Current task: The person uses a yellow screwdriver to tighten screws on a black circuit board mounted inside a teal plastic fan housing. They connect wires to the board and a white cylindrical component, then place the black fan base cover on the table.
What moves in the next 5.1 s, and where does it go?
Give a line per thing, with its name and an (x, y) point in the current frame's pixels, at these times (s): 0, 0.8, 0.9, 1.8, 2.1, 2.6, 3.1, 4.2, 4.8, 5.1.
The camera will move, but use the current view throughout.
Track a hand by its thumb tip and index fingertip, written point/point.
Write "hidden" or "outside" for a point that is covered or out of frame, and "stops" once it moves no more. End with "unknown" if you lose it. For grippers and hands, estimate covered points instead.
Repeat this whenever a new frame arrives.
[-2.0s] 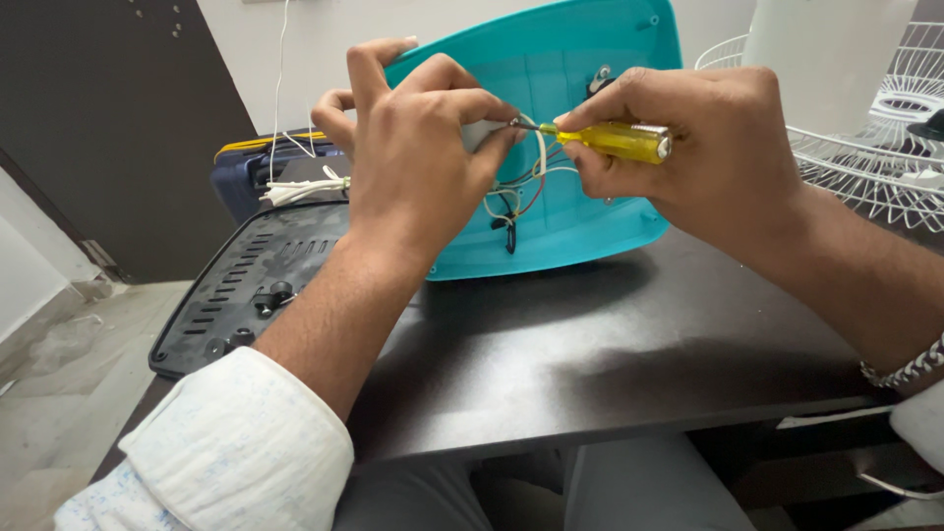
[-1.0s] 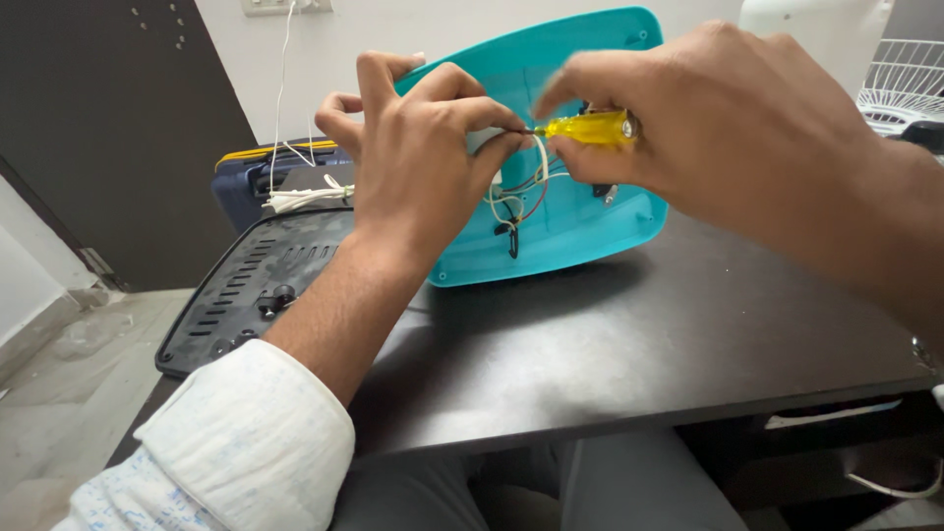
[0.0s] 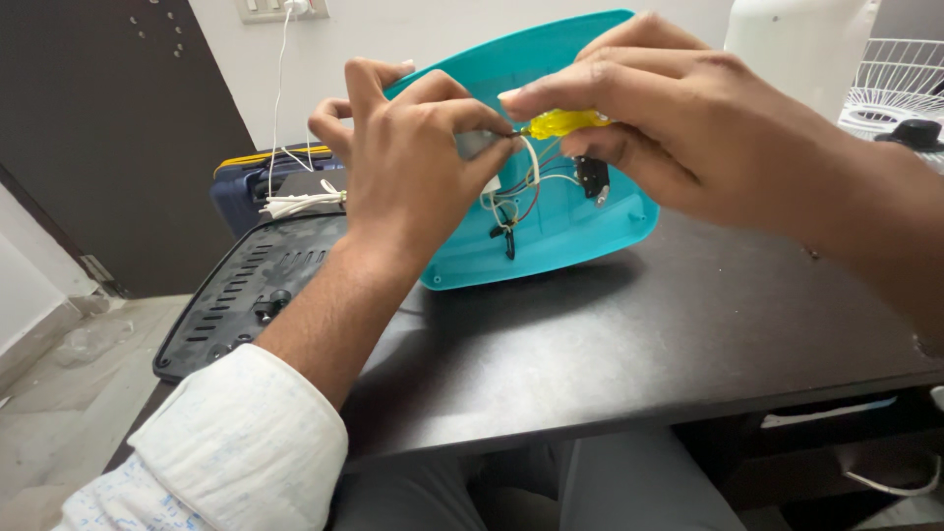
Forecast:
yellow screwdriver: (563, 122) (589, 131) (602, 134) (635, 142) (620, 150) (583, 147) (605, 145) (608, 130) (588, 137) (587, 133)
left hand: (510, 150)/(499, 132) (480, 104)/(468, 43) (472, 90)/(472, 44) (489, 51)/(488, 46) (487, 50)/(486, 44) (485, 49)/(485, 48) (497, 53)/(496, 53) (489, 53)/(494, 49) (492, 52)/(498, 46) (487, 47)/(493, 41)
right hand: (572, 148)/(527, 108) (593, 169)/(584, 115) (600, 161)/(591, 112) (615, 170)/(610, 135) (599, 176)/(596, 143) (624, 176)/(638, 168) (605, 162)/(617, 145) (616, 149)/(612, 120) (599, 146)/(597, 154) (604, 137)/(619, 159)

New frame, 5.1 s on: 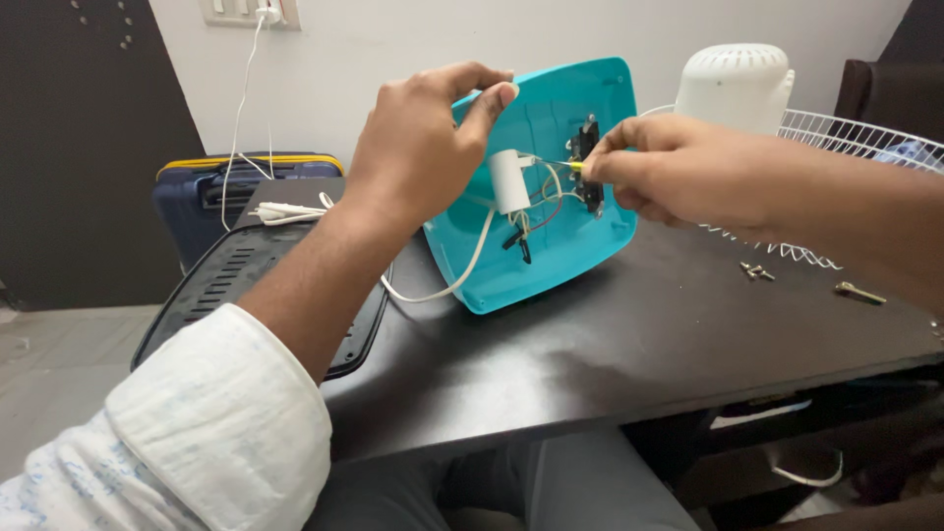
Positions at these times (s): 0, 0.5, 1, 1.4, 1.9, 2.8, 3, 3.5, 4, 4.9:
yellow screwdriver: (578, 165) (575, 162) (581, 157) (590, 163) (573, 166) (712, 213) (742, 227) (713, 268) (722, 283) (722, 283)
left hand: (509, 86)/(510, 80) (504, 90)/(504, 84) (506, 90)/(507, 81) (505, 90)/(506, 81) (505, 96)/(507, 85) (497, 87)/(498, 74) (499, 117)/(487, 73) (468, 218)/(477, 143) (427, 164)/(403, 102) (201, 326)/(195, 337)
right hand: (595, 170)/(602, 190) (606, 185)/(585, 154) (578, 165)/(582, 154) (591, 180)/(585, 153) (585, 169)/(574, 201) (716, 207)/(665, 213) (739, 260)/(707, 245) (692, 291)/(702, 265) (614, 210)/(628, 202) (439, 321)/(462, 311)

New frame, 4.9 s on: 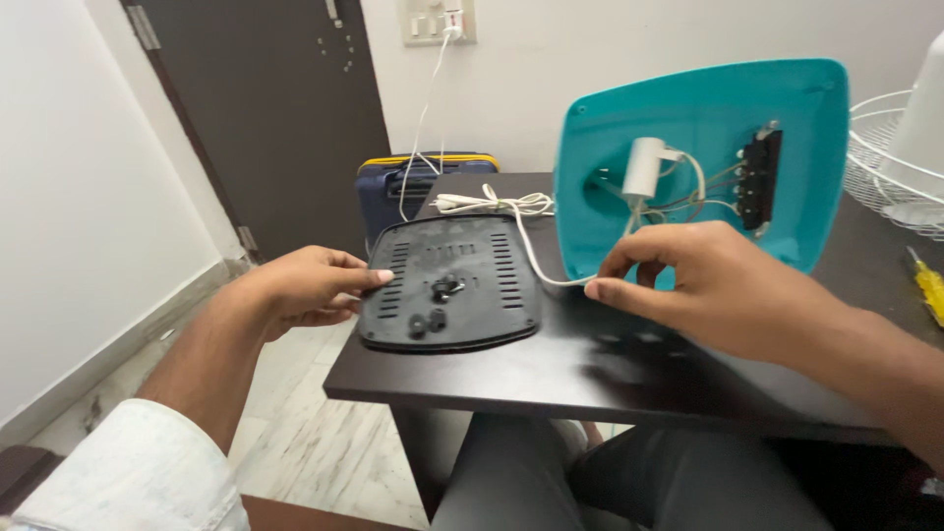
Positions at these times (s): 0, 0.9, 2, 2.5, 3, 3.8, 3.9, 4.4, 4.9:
small black rubber foot: (450, 282) (468, 283) (689, 184) (793, 200) (830, 212) (842, 221) (840, 214) (842, 216) outside
left hand: (387, 276)/(377, 286) (461, 280)/(468, 270) (694, 195)/(689, 173) (800, 215)/(791, 185) (836, 227)/(834, 199) (837, 242)/(827, 213) (835, 233)/(828, 204) (817, 238)/(826, 209) (877, 277)/(874, 263)
right hand: (591, 294)/(611, 290) (481, 300)/(475, 276) (720, 194)/(701, 190) (826, 209)/(805, 208) (843, 222)/(845, 219) (854, 226)/(839, 230) (847, 216)/(834, 222) (840, 217)/(813, 215) outside

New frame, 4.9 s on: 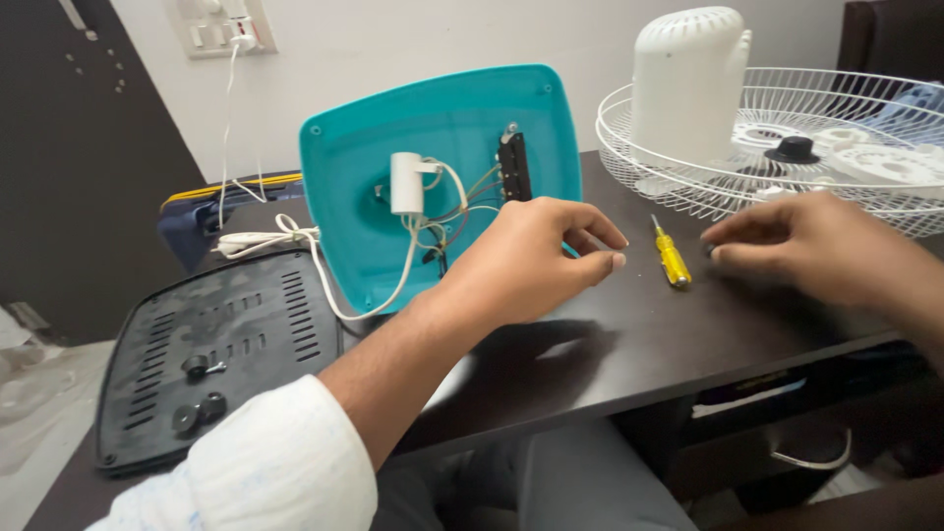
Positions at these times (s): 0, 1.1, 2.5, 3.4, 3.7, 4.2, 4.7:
small black rubber foot: (710, 249) (697, 275) hidden hidden hidden hidden hidden
small black rubber foot: (195, 367) (195, 367) (191, 358) (173, 272) (349, 221) (528, 189) (615, 197)
left hand: (613, 260)/(616, 245) (516, 224)/(522, 212) (209, 367)/(226, 332) (204, 286)/(219, 253) (377, 228)/(381, 200) (528, 203)/(523, 172) (618, 214)/(609, 189)
right hand: (716, 262)/(717, 243) (593, 162)/(608, 149) (259, 356)/(268, 326) (265, 263)/(259, 255) (386, 223)/(377, 218) (568, 206)/(552, 205) (641, 203)/(626, 199)

